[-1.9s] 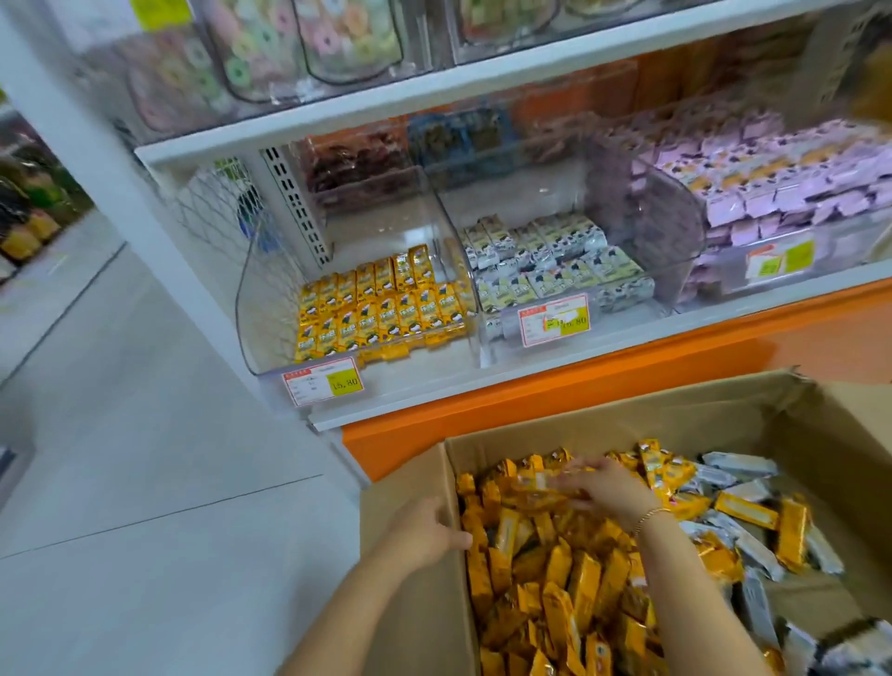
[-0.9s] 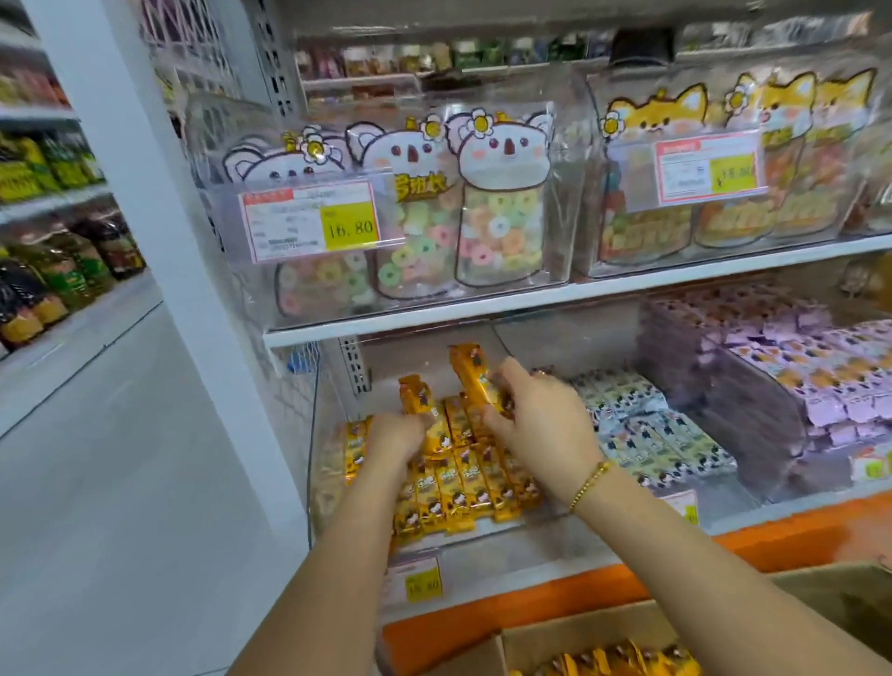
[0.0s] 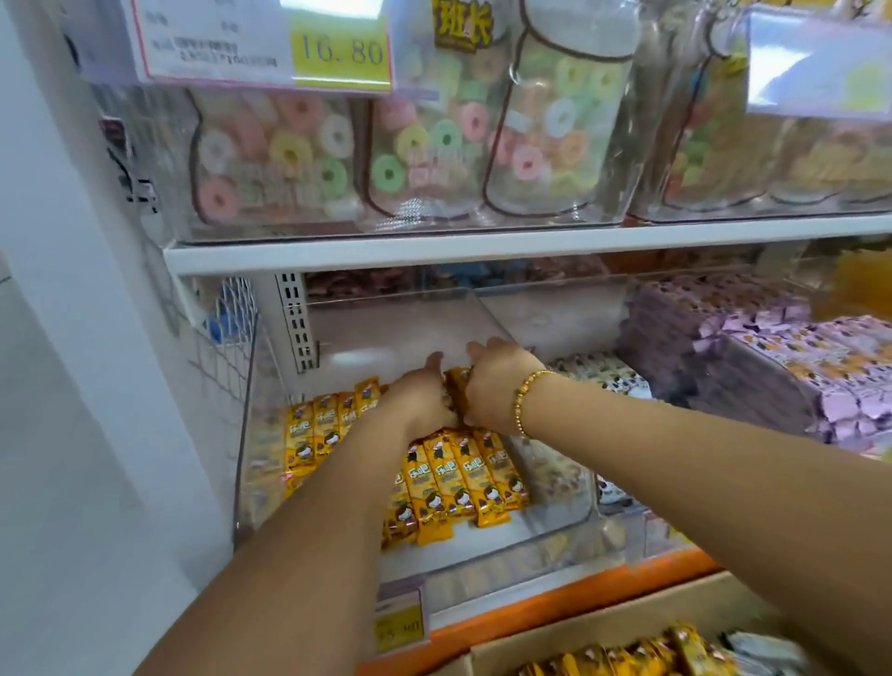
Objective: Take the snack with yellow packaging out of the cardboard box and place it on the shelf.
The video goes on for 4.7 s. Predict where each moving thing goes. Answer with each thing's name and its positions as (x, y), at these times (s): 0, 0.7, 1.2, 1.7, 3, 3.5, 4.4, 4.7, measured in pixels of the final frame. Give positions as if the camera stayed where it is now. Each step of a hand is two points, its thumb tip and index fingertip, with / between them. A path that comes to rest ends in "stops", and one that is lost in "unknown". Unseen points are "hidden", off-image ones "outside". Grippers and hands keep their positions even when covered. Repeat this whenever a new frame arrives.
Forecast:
yellow snack packet: (459, 390) (478, 409) (461, 403) (413, 412) (296, 420) stops
bunch of yellow snack packets: hidden hidden hidden hidden hidden outside outside (669, 621)
left hand: (467, 418)/(445, 357) (505, 424)/(470, 391) (477, 409)/(464, 374) (380, 515)/(386, 453) outside outside outside (670, 670)/(659, 623)
right hand: (462, 400)/(476, 385) (531, 376)/(526, 353) (534, 373)/(526, 354) (436, 407)/(421, 398) outside outside outside outside/(718, 632)

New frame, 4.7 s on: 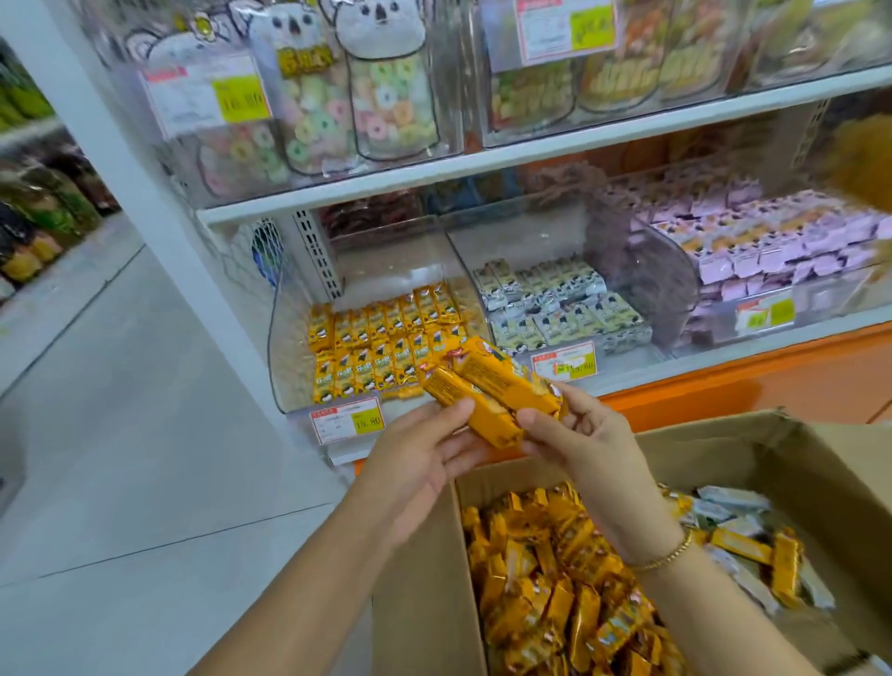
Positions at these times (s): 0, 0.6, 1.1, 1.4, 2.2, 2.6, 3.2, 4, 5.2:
bunch of yellow snack packets: (488, 390) (430, 370) (367, 318) (347, 315) stops
bunch of yellow snack packets: hidden hidden hidden hidden hidden (514, 588) (515, 599) (395, 436) (398, 311)
left hand: (475, 406)/(490, 396) (413, 373)/(435, 360) (341, 392)/(349, 374) (346, 400)/(347, 364) (451, 640)/(443, 562) outside/(458, 597) (471, 654)/(454, 606) (372, 424)/(387, 403) (339, 399)/(337, 362)
right hand: (517, 420)/(515, 394) (441, 404)/(446, 342) (358, 323)/(385, 323) (329, 316)/(355, 332) (539, 588)/(538, 543) (515, 604)/(511, 574) (534, 607)/(535, 571) (419, 494)/(412, 421) (401, 296)/(419, 298)

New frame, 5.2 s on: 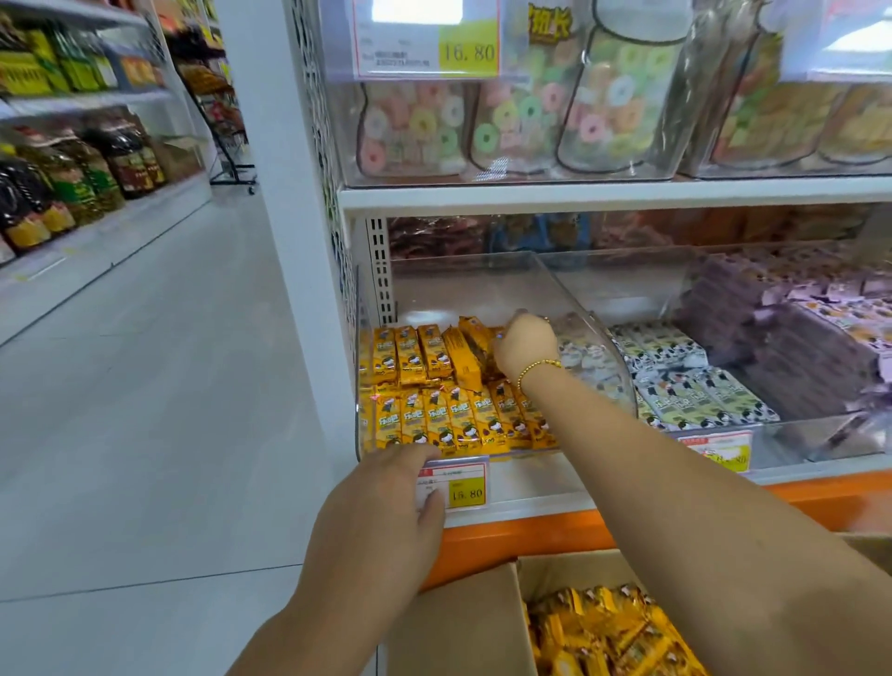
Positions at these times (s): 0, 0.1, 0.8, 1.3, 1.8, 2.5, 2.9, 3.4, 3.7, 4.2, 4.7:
bunch of yellow snack packets: (472, 351) (470, 350) (458, 343) stops
bunch of yellow snack packets: hidden hidden hidden hidden hidden hidden hidden hidden outside (682, 611) (618, 459)
left hand: (448, 461)/(444, 409) (448, 461)/(445, 408) (452, 457)/(446, 409) (451, 462)/(448, 413) (451, 459)/(448, 413) (493, 460)/(506, 428) outside outside outside (651, 607)/(635, 595) (571, 427)/(569, 421)
right hand: (486, 335)/(505, 341) (460, 353)/(495, 363) (447, 371)/(459, 343) (493, 331)/(498, 351) (464, 360)/(479, 333) (425, 372)/(461, 335) (637, 627)/(649, 619) outside/(559, 611) outside/(548, 641) outside/(724, 567) (668, 535)/(661, 422)

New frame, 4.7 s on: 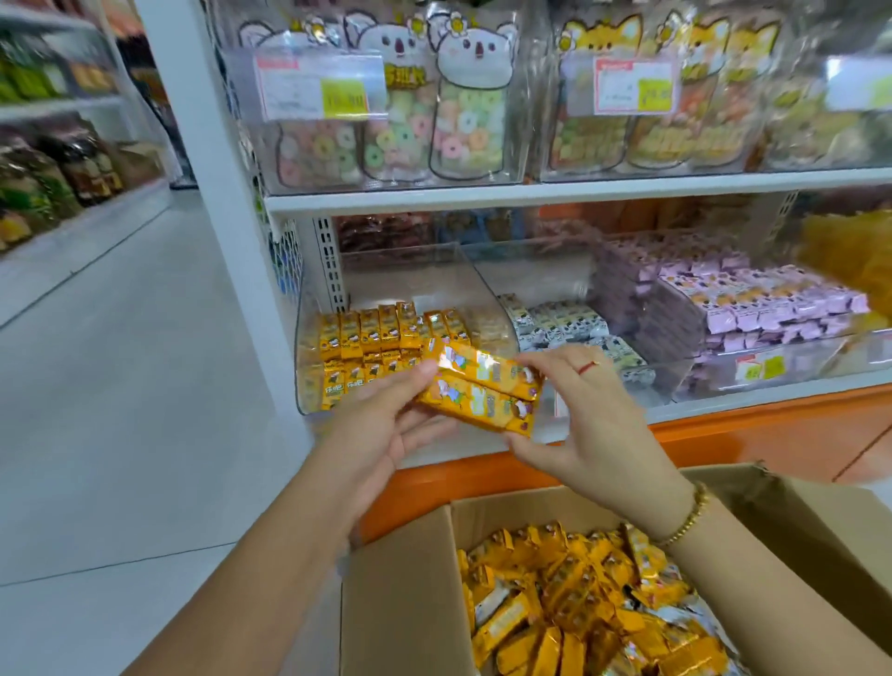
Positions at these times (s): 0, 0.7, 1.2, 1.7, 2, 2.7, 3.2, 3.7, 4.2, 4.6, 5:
bunch of yellow snack packets: (478, 386) (434, 315) stops
bunch of yellow snack packets: hidden hidden hidden hidden hidden (573, 584) (508, 441) (478, 407) (403, 346) (347, 390) (341, 377)
left hand: (436, 361)/(446, 362) (371, 400)/(387, 378) (438, 444)/(438, 456) (468, 631)/(462, 561) (480, 613)/(459, 584) (515, 603)/(497, 616) (491, 452)/(499, 461) (459, 409)/(473, 390) (366, 423)/(374, 372) (337, 448)/(327, 385) (387, 494)/(390, 490)
right hand: (505, 432)/(513, 360) (429, 321)/(456, 310) (455, 354)/(477, 382) (588, 634)/(551, 586) (582, 649)/(533, 631) (583, 596)/(570, 564) (526, 492)/(547, 442) (517, 427)/(506, 390) (404, 370)/(435, 351) (322, 388)/(360, 389) (384, 377)/(412, 387)

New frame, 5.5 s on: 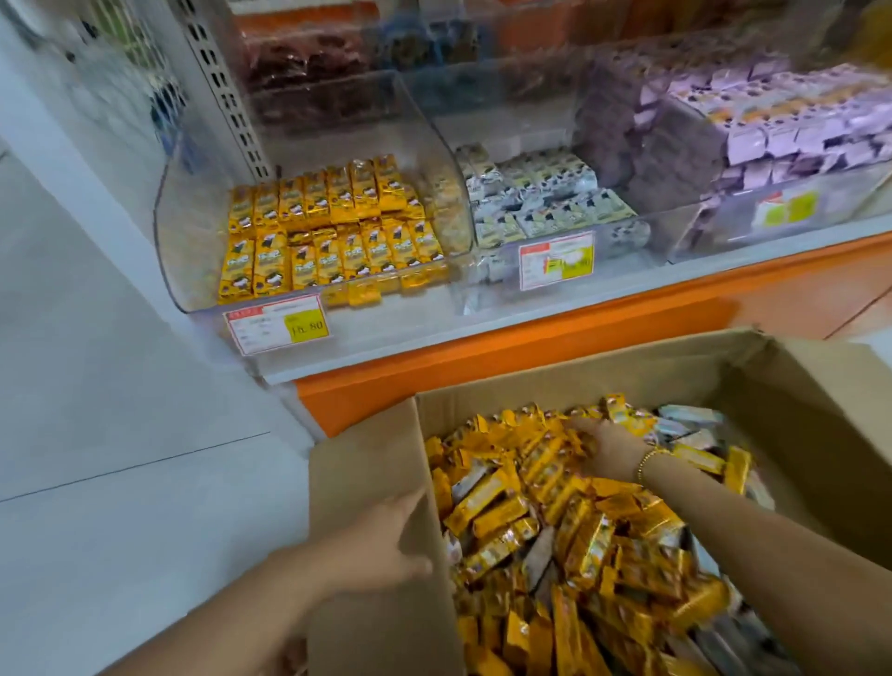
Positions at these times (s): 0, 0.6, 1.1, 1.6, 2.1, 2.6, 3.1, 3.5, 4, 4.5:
bunch of yellow snack packets: hidden (545, 476) (565, 484) (498, 338) (345, 225) (315, 254) stops
bunch of yellow snack packets: hidden hidden hidden hidden hidden hidden hidden (576, 532) (527, 461) (413, 259)
left hand: (437, 560)/(427, 475) (454, 508)/(427, 468) (455, 529)/(433, 506) (452, 371)/(469, 352) (245, 312)/(250, 267) (266, 303)/(265, 263) (441, 495)/(444, 453) (443, 502)/(427, 447) (478, 491)/(447, 485) (363, 282)/(385, 254)
right hand: (574, 467)/(567, 425) (558, 485)/(540, 447) (578, 510)/(579, 449) (513, 390)/(523, 319) (335, 243)/(379, 218) (308, 219)/(337, 236) (558, 443)/(562, 435) (593, 562)/(568, 503) (551, 483)/(544, 450) (428, 343)/(439, 233)

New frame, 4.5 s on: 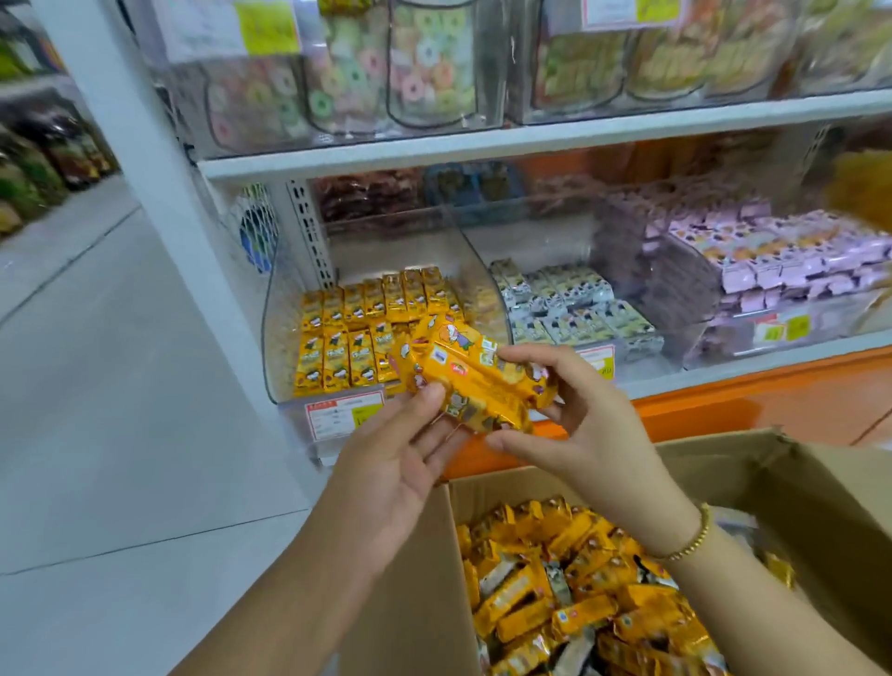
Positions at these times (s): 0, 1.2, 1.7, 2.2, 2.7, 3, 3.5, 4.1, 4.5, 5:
bunch of yellow snack packets: (471, 374) (417, 346) (419, 342) (419, 342) (419, 342) (419, 342) (419, 342) hidden hidden hidden
bunch of yellow snack packets: hidden hidden hidden (633, 657) (633, 646) (576, 534) (484, 392) (455, 304) (442, 325) (435, 343)
left hand: (437, 394)/(451, 370) (347, 395)/(359, 366) (421, 423)/(417, 444) (487, 600)/(456, 590) (489, 602)/(461, 603) (518, 560)/(501, 568) (451, 392)/(463, 382) (432, 335)/(435, 311) (436, 361)/(436, 327) (432, 361)/(439, 318)
right hand: (484, 444)/(495, 359) (405, 358)/(436, 341) (459, 368)/(478, 383) outside/(615, 612) (638, 672)/(654, 670) (602, 555)/(585, 513) (503, 448)/(509, 358) (457, 320)/(483, 269) (442, 334)/(458, 316) (435, 322)/(444, 322)

